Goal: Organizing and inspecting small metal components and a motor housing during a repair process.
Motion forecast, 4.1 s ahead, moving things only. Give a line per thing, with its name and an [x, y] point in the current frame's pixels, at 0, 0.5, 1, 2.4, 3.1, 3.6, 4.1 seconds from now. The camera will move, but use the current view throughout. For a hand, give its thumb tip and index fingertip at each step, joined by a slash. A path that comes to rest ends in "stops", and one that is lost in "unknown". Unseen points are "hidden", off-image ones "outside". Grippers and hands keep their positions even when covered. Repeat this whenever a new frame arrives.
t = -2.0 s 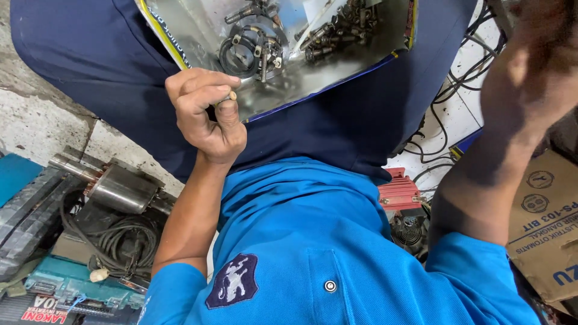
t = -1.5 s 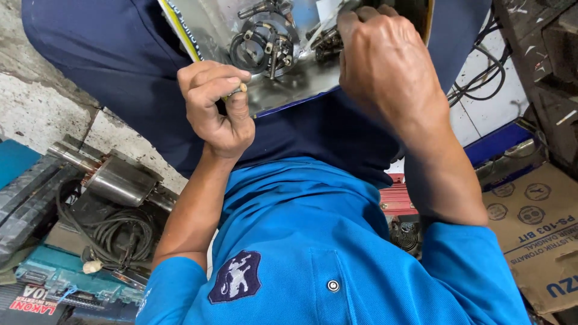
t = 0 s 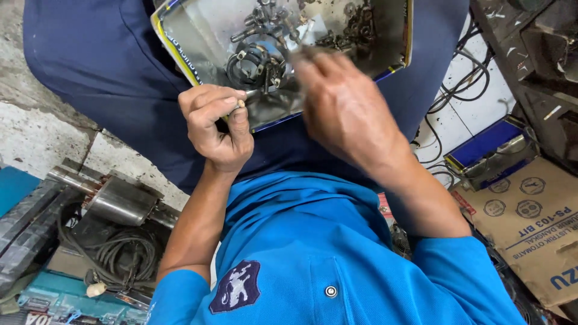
brass-headed bolt: [239, 105] [239, 104] [234, 100] [237, 102] [244, 102] [224, 97] [219, 96]
silver socket-head bolt: hidden hidden hidden [299, 55] [280, 83] [327, 51] [335, 57]
left hand: [243, 101]/[232, 105] [242, 101]/[229, 105] [241, 100]/[224, 106] [247, 98]/[237, 89] [261, 100]/[244, 92] [236, 96]/[216, 99] [234, 93]/[214, 95]
right hand: [312, 87]/[296, 48] [341, 74]/[336, 50] outside [294, 65]/[305, 31] [270, 97]/[269, 73] [322, 64]/[322, 24] [336, 66]/[328, 27]

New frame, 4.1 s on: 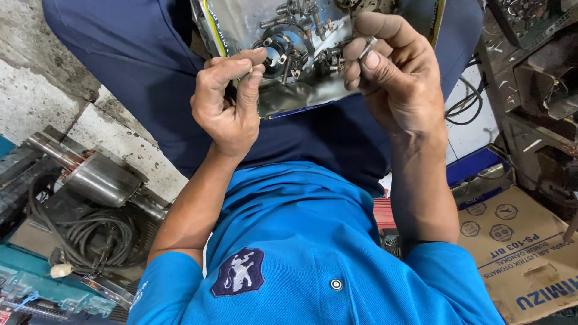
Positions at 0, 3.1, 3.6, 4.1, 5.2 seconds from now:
brass-headed bolt: [250, 70] [268, 81] [273, 82] stops
left hand: [263, 70]/[247, 67] [274, 83]/[257, 80] [283, 84]/[267, 81] [279, 81]/[262, 78] [283, 83]/[267, 82]
right hand: [367, 58]/[365, 20] [394, 35]/[400, 55] [388, 35]/[390, 48] [397, 42]/[398, 47] [369, 46]/[373, 34]

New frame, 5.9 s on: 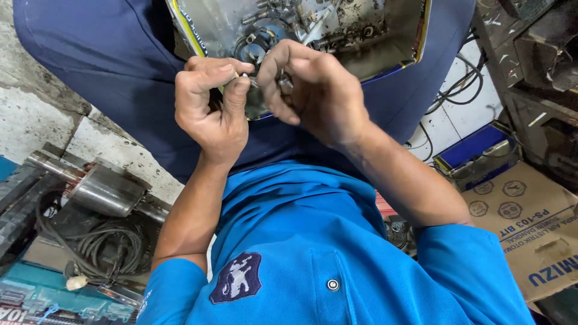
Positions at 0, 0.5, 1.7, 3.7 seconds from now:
brass-headed bolt: [240, 75] [243, 71] [230, 75] [205, 79]
left hand: [249, 77]/[230, 76] [247, 73]/[229, 73] [246, 73]/[230, 73] [212, 83]/[196, 77]
right hand: [296, 68]/[267, 81] [259, 75]/[268, 92] [533, 12]/[499, 20] [300, 60]/[278, 52]

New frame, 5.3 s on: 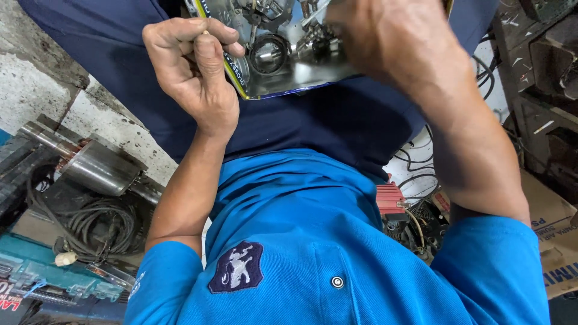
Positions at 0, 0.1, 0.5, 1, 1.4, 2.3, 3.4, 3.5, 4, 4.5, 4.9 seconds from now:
brass-headed bolt: [205, 33] [206, 32] [207, 30] [217, 29] [222, 28] [222, 29] [221, 30] [222, 28] [220, 31] [214, 28] [226, 32]
left hand: [207, 35]/[197, 27] [208, 35]/[199, 28] [209, 35]/[200, 27] [227, 34]/[211, 25] [235, 34]/[217, 25] [232, 34]/[223, 13] [230, 32]/[225, 16] [231, 32]/[225, 16] [229, 36]/[221, 19] [217, 32]/[215, 12] [222, 32]/[222, 25]
right hand: [343, 27]/[338, 29] [346, 31]/[342, 34] [346, 19]/[351, 20] [363, 15]/[361, 13] [322, 9]/[330, 12] [301, 26]/[310, 39] [295, 30]/[301, 44] [293, 31]/[299, 45] [302, 60]/[306, 55] [327, 39]/[314, 26] [457, 18]/outside

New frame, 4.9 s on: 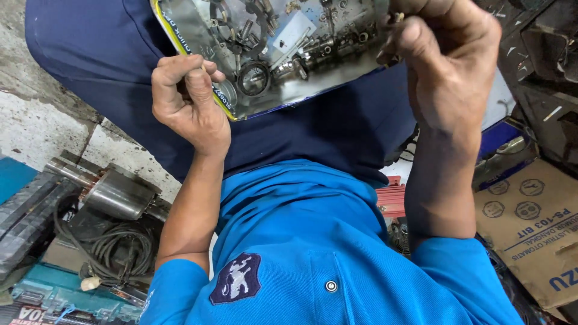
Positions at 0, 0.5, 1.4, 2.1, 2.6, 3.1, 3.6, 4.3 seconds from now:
brass-headed bolt: [202, 67] [197, 59] [193, 63] [192, 61] [190, 64] [191, 70] [195, 63] [199, 59]
short dark metal bolt: [396, 18] [369, 50] [366, 53] [380, 44] [376, 45] [373, 46] [399, 28] [388, 36]
left hand: [199, 67]/[198, 61] [194, 63]/[188, 44] [192, 67]/[184, 51] [196, 69]/[188, 59] [207, 68]/[190, 61] [190, 74]/[186, 68] [195, 67]/[188, 61] [205, 65]/[196, 58]
right hand: [398, 31]/[400, 7] [371, 66]/[373, 31] [365, 66]/[379, 45] [386, 47]/[399, 34] [386, 43]/[391, 22] [369, 56]/[391, 36] [402, 39]/[411, 19] [395, 43]/[398, 26]

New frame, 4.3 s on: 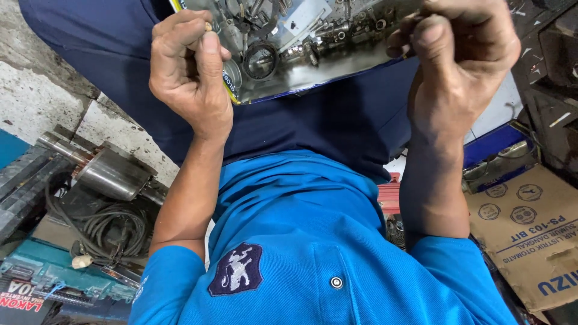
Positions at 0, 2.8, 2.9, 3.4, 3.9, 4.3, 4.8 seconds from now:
brass-headed bolt: [207, 27] [196, 54] [197, 52] [196, 36] [198, 27] [202, 33] [204, 41]
short dark metal bolt: [423, 15] hidden hidden hidden hidden [316, 48] [209, 40]
left hand: [212, 35]/[203, 24] [176, 54]/[206, 47] [184, 52]/[207, 48] [193, 39]/[196, 24] [202, 35]/[194, 13] [206, 42]/[189, 34] [213, 47]/[197, 37]

